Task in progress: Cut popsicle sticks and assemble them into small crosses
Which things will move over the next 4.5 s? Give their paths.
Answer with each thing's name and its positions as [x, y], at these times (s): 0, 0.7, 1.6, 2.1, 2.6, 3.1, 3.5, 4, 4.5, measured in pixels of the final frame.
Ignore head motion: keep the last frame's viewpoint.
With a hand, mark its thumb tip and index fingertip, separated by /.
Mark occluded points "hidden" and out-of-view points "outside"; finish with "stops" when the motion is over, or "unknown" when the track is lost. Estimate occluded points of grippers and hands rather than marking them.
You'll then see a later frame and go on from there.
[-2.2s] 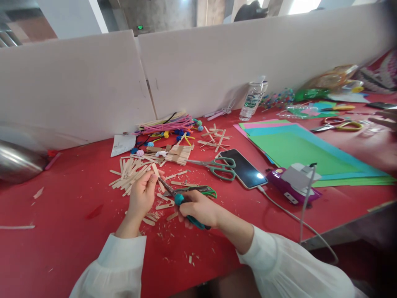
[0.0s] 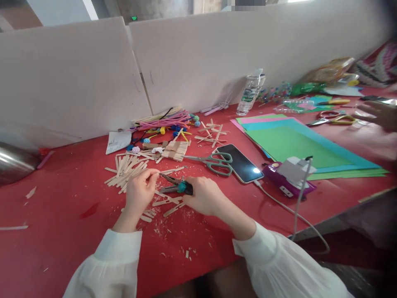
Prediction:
teal-handled pliers: [183, 187] [177, 186] [176, 183] [178, 183] [178, 179] [178, 179] [180, 179] stops
notched wooden popsicle stick: [158, 172] [157, 170] [153, 169] [144, 165] [148, 164] [152, 167] [154, 169] stops
left hand: [157, 173]/[159, 175] [152, 173]/[155, 174] [149, 170]/[151, 171] [141, 167]/[142, 167] [145, 167]/[146, 167] [149, 170]/[150, 168] [150, 171]/[153, 170] stops
right hand: [181, 195]/[188, 192] [180, 193]/[182, 188] [176, 192]/[178, 193] [180, 194]/[181, 192] [182, 187]/[182, 179] stops

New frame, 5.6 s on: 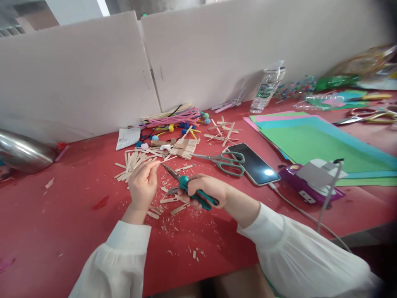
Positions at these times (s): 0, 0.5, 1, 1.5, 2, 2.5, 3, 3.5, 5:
right hand: [189, 193]/[183, 194] [192, 185]/[191, 180] [192, 183]/[193, 177] [194, 183]/[194, 178] [191, 188]/[192, 187] [189, 196]/[185, 197] [194, 183]/[193, 178] stops

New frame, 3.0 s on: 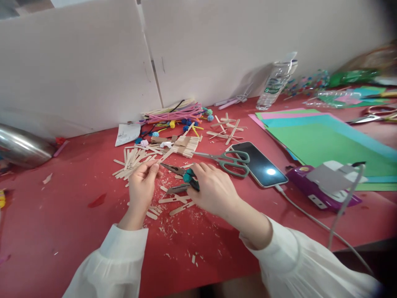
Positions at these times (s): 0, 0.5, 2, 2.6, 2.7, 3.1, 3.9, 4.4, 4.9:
teal-handled pliers: [189, 177] [190, 178] [191, 179] [193, 179] [194, 179] [225, 173] [234, 183] [240, 190] [240, 190]
green utility knife: [177, 190] [177, 190] [177, 190] [177, 190] [177, 190] [177, 190] [179, 196] [189, 162] [174, 178]
notched wooden popsicle stick: [159, 161] [163, 163] [167, 165] [165, 163] [156, 159] [146, 158] [145, 164] [183, 171] [161, 161]
left hand: [158, 164]/[159, 162] [159, 167]/[162, 164] [162, 168]/[166, 166] [158, 165]/[163, 164] [149, 162]/[155, 161] [146, 161]/[147, 159] [147, 164]/[148, 172] [182, 177]/[182, 180] [166, 171]/[168, 174]
right hand: [194, 184]/[194, 178] [195, 183]/[194, 176] [197, 184]/[196, 178] [197, 188]/[197, 190] [198, 187]/[198, 189] [229, 183]/[225, 176] [195, 192]/[195, 186] [185, 164]/[193, 168] [190, 177]/[184, 164]

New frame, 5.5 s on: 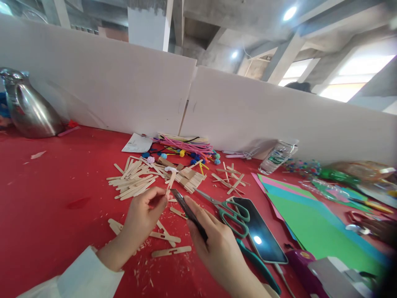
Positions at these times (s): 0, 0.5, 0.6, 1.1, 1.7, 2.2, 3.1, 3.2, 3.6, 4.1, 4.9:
green utility knife: [193, 218] [191, 220] [191, 220] [190, 216] [188, 218] [191, 226] [190, 221] [190, 221] [190, 225] [188, 235] [191, 224]
right hand: [196, 223]/[185, 198] [192, 225]/[183, 201] [194, 226]/[184, 201] [197, 224]/[186, 200] [195, 227]/[185, 202] [190, 229]/[183, 203] [195, 226]/[185, 200] [195, 227]/[185, 201] [191, 231]/[184, 203] [179, 225]/[178, 202] [191, 227]/[183, 200]

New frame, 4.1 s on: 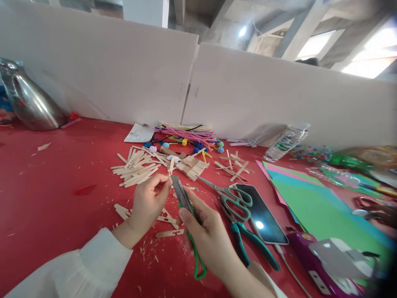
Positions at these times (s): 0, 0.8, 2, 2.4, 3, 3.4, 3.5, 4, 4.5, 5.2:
green utility knife: [189, 217] [191, 207] [193, 205] [191, 207] [189, 212] [186, 204] [182, 193] [196, 206] [195, 207] [196, 210]
right hand: [181, 208]/[180, 188] [192, 210]/[185, 186] [197, 210]/[188, 185] [192, 213]/[185, 187] [190, 216]/[185, 190] [194, 217]/[185, 190] [195, 217]/[184, 191] [200, 209]/[189, 185] [199, 212]/[188, 188] [199, 213]/[190, 187]

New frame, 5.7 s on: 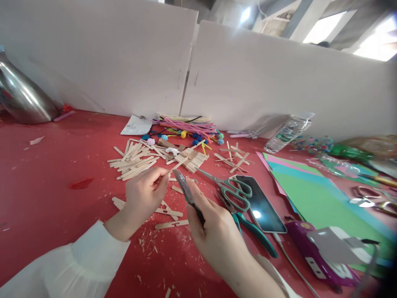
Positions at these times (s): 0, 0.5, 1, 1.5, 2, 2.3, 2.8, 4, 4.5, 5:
green utility knife: [193, 204] [192, 206] [191, 201] [190, 203] [193, 214] [195, 196] [199, 187] [189, 185] [190, 186] [197, 185]
notched wooden popsicle stick: [176, 166] [174, 166] [171, 165] [172, 164] [172, 165] [169, 163] [183, 180] [173, 181] [178, 184] [182, 177]
left hand: [169, 174]/[168, 178] [168, 174]/[168, 178] [168, 173]/[167, 178] [166, 174]/[167, 177] [167, 173]/[167, 178] [168, 173]/[168, 180] [184, 195]/[184, 194] [174, 177]/[171, 182] [177, 185]/[178, 192] [187, 196]/[187, 196]
right hand: [196, 208]/[187, 181] [188, 205]/[183, 180] [194, 206]/[186, 180] [188, 207]/[183, 181] [183, 201]/[180, 180] [188, 198]/[189, 173] [184, 187]/[193, 184] [180, 195]/[185, 190] [178, 195]/[185, 190] [185, 188]/[191, 185]

